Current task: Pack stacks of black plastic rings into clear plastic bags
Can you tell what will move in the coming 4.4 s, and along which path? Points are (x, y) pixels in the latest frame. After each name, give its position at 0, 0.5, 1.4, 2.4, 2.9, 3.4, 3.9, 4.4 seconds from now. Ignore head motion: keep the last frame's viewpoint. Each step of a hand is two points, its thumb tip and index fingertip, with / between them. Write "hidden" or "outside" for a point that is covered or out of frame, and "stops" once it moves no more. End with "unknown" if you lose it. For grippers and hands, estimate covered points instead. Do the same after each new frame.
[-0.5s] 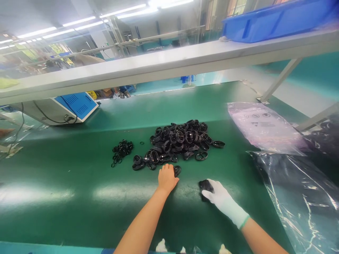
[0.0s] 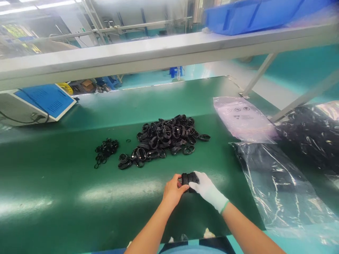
small bundle of black rings: hidden hidden hidden hidden (160, 154) (165, 161) hidden hidden
left hand: (187, 187)/(183, 178) (189, 195)/(186, 183) (171, 174)/(170, 164) (182, 199)/(179, 176) (183, 200)/(180, 176) (165, 167)/(166, 167) (178, 185)/(176, 187) (176, 184)/(176, 187)
right hand: (192, 183)/(192, 176) (191, 184)/(192, 180) (189, 186)/(192, 177) (189, 186)/(192, 176) (185, 187)/(192, 177) (184, 187)/(192, 176) (184, 185)/(192, 176) (181, 188)/(197, 172)

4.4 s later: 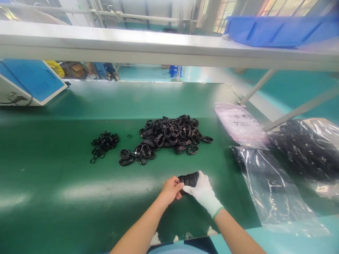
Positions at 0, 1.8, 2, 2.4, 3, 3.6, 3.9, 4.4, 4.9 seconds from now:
stack of black plastic rings: (189, 182) (188, 183) (187, 182) (187, 180) (238, 215) (285, 232) (280, 206) (263, 186) (262, 186)
clear plastic bag partly filled with rings: (270, 187) (270, 187) (270, 187) (270, 187) (270, 187) (270, 187) (269, 178) (265, 180) (265, 176)
left hand: (182, 183)/(181, 185) (186, 199)/(183, 175) (184, 196)/(183, 174) (179, 193)/(182, 174) (210, 196)/(208, 182) (273, 214)/(269, 215) (283, 215)/(278, 214) (280, 215)/(280, 223) (266, 195)/(262, 190)
right hand: (186, 187)/(200, 171) (186, 188)/(200, 173) (183, 188)/(200, 173) (182, 185)/(199, 173) (233, 218)/(249, 209) (295, 249)/(295, 219) (293, 222)/(288, 192) (265, 193)/(278, 180) unknown

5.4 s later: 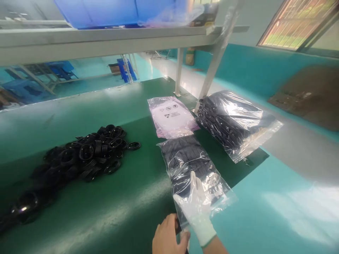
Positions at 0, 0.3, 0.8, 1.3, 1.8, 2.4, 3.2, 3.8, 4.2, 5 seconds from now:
stack of black plastic rings: (184, 186) (183, 187) (177, 176) (175, 175) (172, 173) (172, 173) (172, 173) (172, 173) (172, 173) hidden
clear plastic bag partly filled with rings: (192, 176) (191, 175) (186, 174) (184, 174) (184, 174) (183, 175) (181, 175) (184, 174) (187, 173) (185, 176)
left hand: (180, 233)/(177, 222) (174, 221)/(179, 227) (172, 219)/(178, 223) (167, 218)/(174, 222) (166, 216)/(171, 224) (164, 220)/(170, 224) (162, 171)/(158, 165) (160, 169)/(157, 165) (161, 173)/(162, 173) (107, 183)/(110, 178)
right hand: (178, 193)/(194, 172) (176, 193)/(193, 173) (170, 181)/(187, 167) (170, 181)/(184, 166) (177, 190)/(173, 187) (167, 189)/(160, 185) (173, 188)/(172, 180) (175, 187)/(173, 181) (176, 190)/(175, 182) unknown

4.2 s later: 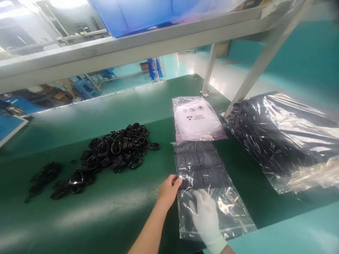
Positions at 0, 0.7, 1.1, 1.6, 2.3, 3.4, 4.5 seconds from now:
stack of black plastic rings: hidden hidden (129, 195) (126, 198) (128, 207) (127, 207) (120, 209)
small bundle of black rings: hidden hidden hidden (112, 201) (118, 212) hidden hidden
left hand: (180, 179)/(180, 179) (131, 176)/(133, 172) (107, 182)/(110, 178) (104, 208)/(108, 209) (110, 223)/(115, 208) (125, 218)/(131, 194) (114, 224)/(120, 198)

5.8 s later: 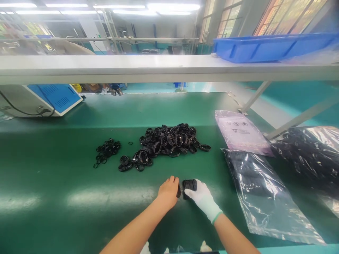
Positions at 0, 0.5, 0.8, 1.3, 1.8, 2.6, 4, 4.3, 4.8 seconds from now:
stack of black plastic rings: (189, 188) (187, 188) (186, 189) (188, 186) (186, 189) (184, 187) (275, 227) (267, 206) (273, 198)
clear plastic bag partly filled with rings: (261, 192) (261, 192) (261, 192) (261, 192) (261, 192) (261, 192) (263, 180) (261, 179) (253, 181)
small bundle of black rings: hidden hidden hidden (165, 173) (177, 191) hidden hidden hidden hidden
left hand: (175, 200)/(180, 180) (182, 204)/(184, 182) (165, 165)/(165, 154) (163, 179)/(166, 162) (177, 204)/(178, 181) (176, 201)/(178, 180) (263, 209)/(262, 210) (266, 208)/(264, 209) (268, 238)/(272, 218)

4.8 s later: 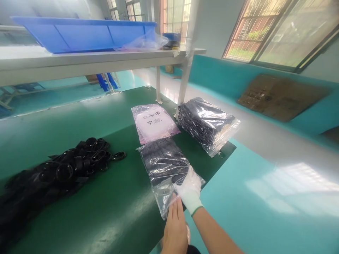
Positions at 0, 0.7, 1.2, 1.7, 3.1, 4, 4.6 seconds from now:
stack of black plastic rings: (179, 179) (188, 179) (196, 180) (194, 181) (201, 173) stops
clear plastic bag partly filled with rings: (168, 171) (171, 171) (174, 173) (173, 172) (179, 171) stops
left hand: (178, 223)/(180, 199) (180, 191)/(177, 179) (183, 191)/(181, 181) (183, 190)/(178, 181) (194, 213)/(191, 197) (186, 189)/(185, 181) (200, 206)/(197, 202)
right hand: (177, 183)/(192, 167) (190, 188)/(193, 171) (198, 192)/(200, 176) (202, 191)/(201, 181) (216, 197)/(211, 197) (202, 192)/(188, 175) (199, 198)/(195, 192)

